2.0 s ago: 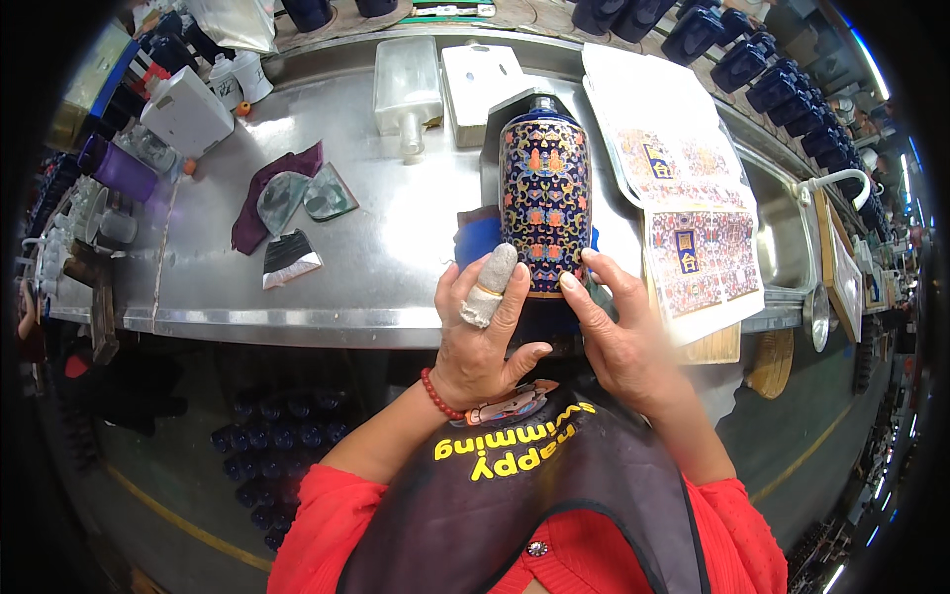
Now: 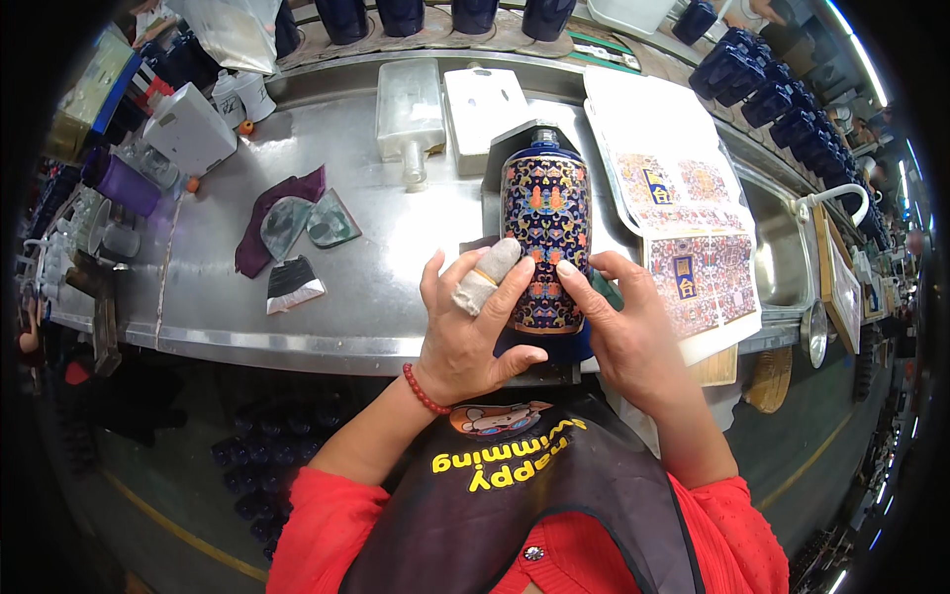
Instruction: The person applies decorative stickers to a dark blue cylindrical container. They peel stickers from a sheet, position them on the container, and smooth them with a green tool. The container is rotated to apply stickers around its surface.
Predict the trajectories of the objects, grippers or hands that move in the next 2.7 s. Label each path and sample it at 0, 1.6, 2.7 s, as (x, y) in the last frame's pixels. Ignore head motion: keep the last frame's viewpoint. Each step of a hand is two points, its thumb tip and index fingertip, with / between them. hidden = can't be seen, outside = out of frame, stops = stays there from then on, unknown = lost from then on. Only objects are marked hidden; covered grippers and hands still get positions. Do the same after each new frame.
green scraper tool: (604, 288) (606, 251) hidden
left hand: (550, 360)/(529, 264) (548, 329)/(527, 231) (550, 312)/(534, 215)
right hand: (600, 320)/(563, 269) (605, 285)/(561, 230) (589, 246)/(549, 193)

